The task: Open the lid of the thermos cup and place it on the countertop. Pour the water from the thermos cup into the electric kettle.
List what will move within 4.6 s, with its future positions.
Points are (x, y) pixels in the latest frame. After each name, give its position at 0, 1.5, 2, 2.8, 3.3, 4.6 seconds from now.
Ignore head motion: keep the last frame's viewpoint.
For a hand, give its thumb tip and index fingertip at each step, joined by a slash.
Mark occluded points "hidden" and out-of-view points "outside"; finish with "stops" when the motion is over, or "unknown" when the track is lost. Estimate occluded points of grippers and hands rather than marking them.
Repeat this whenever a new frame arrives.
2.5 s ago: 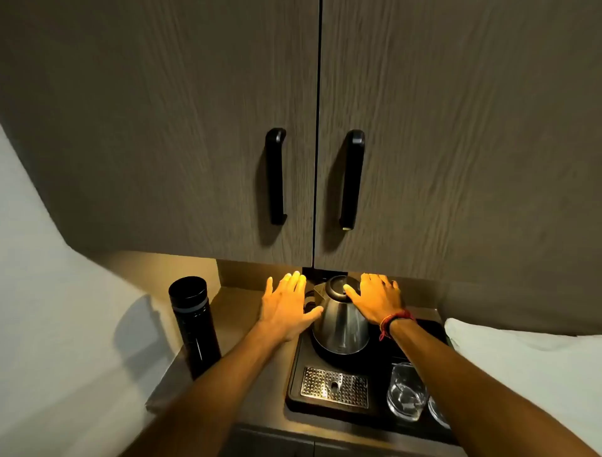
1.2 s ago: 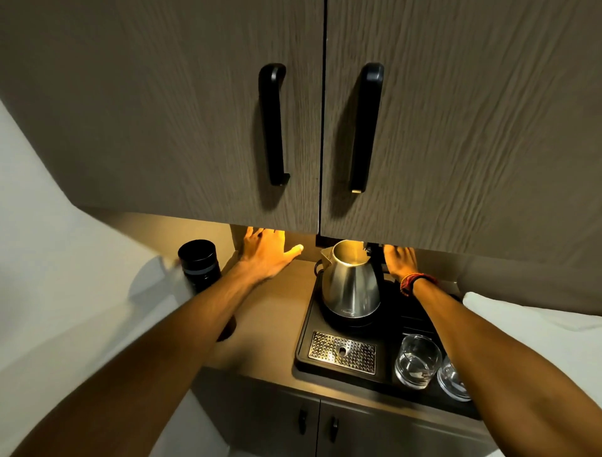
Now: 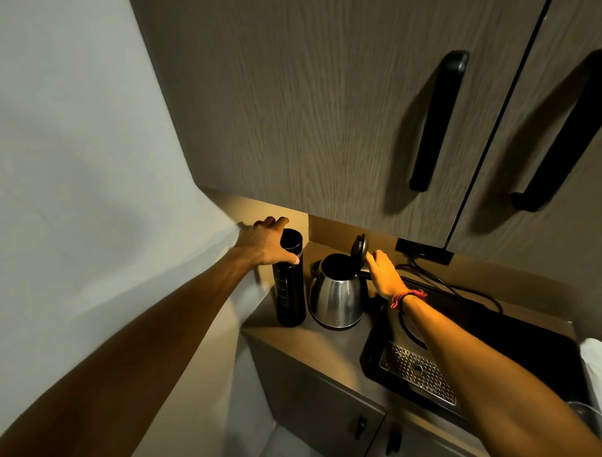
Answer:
black thermos cup body: (290, 287) (287, 285) (289, 289) (281, 275) stops
round black thermos lid: (289, 241) (322, 347) stops
left hand: (299, 259)/(282, 224) (305, 286)/(281, 260) (312, 287)/(294, 262) (313, 288)/(301, 252) (308, 287)/(299, 252) (314, 283)/(304, 248)
right hand: (364, 262)/(366, 262) (370, 276)/(370, 250) stops

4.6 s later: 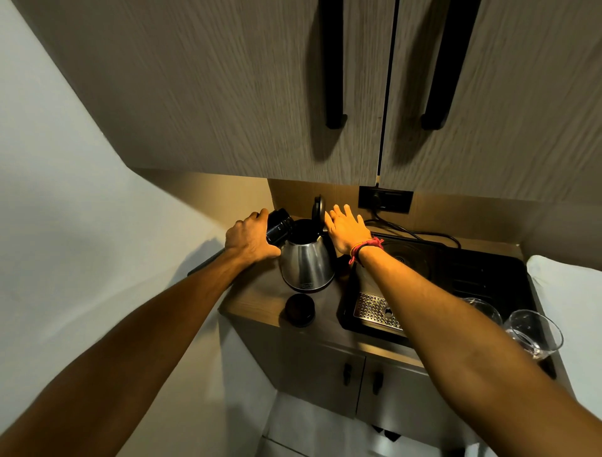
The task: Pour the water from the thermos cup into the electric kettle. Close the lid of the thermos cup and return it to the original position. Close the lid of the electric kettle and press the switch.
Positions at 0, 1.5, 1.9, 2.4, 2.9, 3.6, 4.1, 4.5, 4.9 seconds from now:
stainless steel electric kettle: (306, 257) (302, 261) (301, 261) (301, 261) (301, 261) (301, 261) (301, 261) (310, 261) (325, 240)
black thermos cup body: (243, 245) (254, 258) (253, 259) (253, 258) (251, 260) (253, 259) stops
round black thermos lid: (299, 309) (299, 309) (292, 311) (275, 234) (238, 217) stops
left hand: (279, 250)/(264, 218) (276, 240)/(239, 213) (263, 262)/(232, 233) (257, 261)/(237, 236) (255, 259)/(236, 237) (255, 260)/(234, 236) (304, 273)/(292, 261) (323, 259)/(301, 222) (344, 231)/(320, 201)
right hand: (333, 231)/(328, 213) (288, 241)/(287, 222) (293, 329)/(283, 304) (263, 250)/(263, 214) (230, 236)/(229, 205) (223, 234)/(240, 204) (308, 235)/(320, 207) (334, 243)/(335, 233) (361, 218)/(361, 216)

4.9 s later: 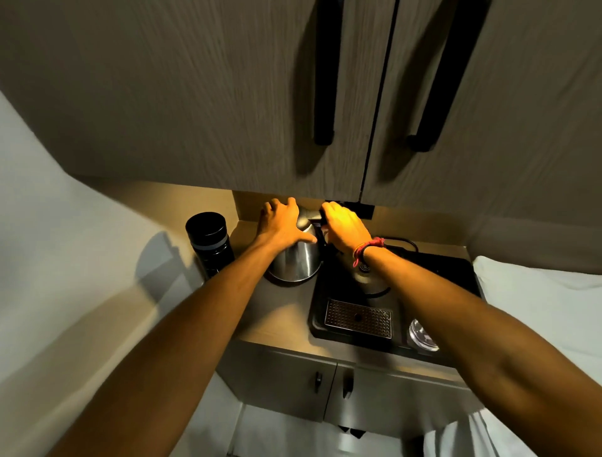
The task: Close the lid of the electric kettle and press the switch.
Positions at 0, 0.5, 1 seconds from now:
stainless steel electric kettle: (296, 250) (362, 254) (373, 258)
left hand: (316, 240)/(290, 209) (388, 245)/(363, 220) (397, 251)/(373, 220)
right hand: (332, 227)/(332, 225) (399, 235)/(397, 223) (409, 240)/(409, 225)

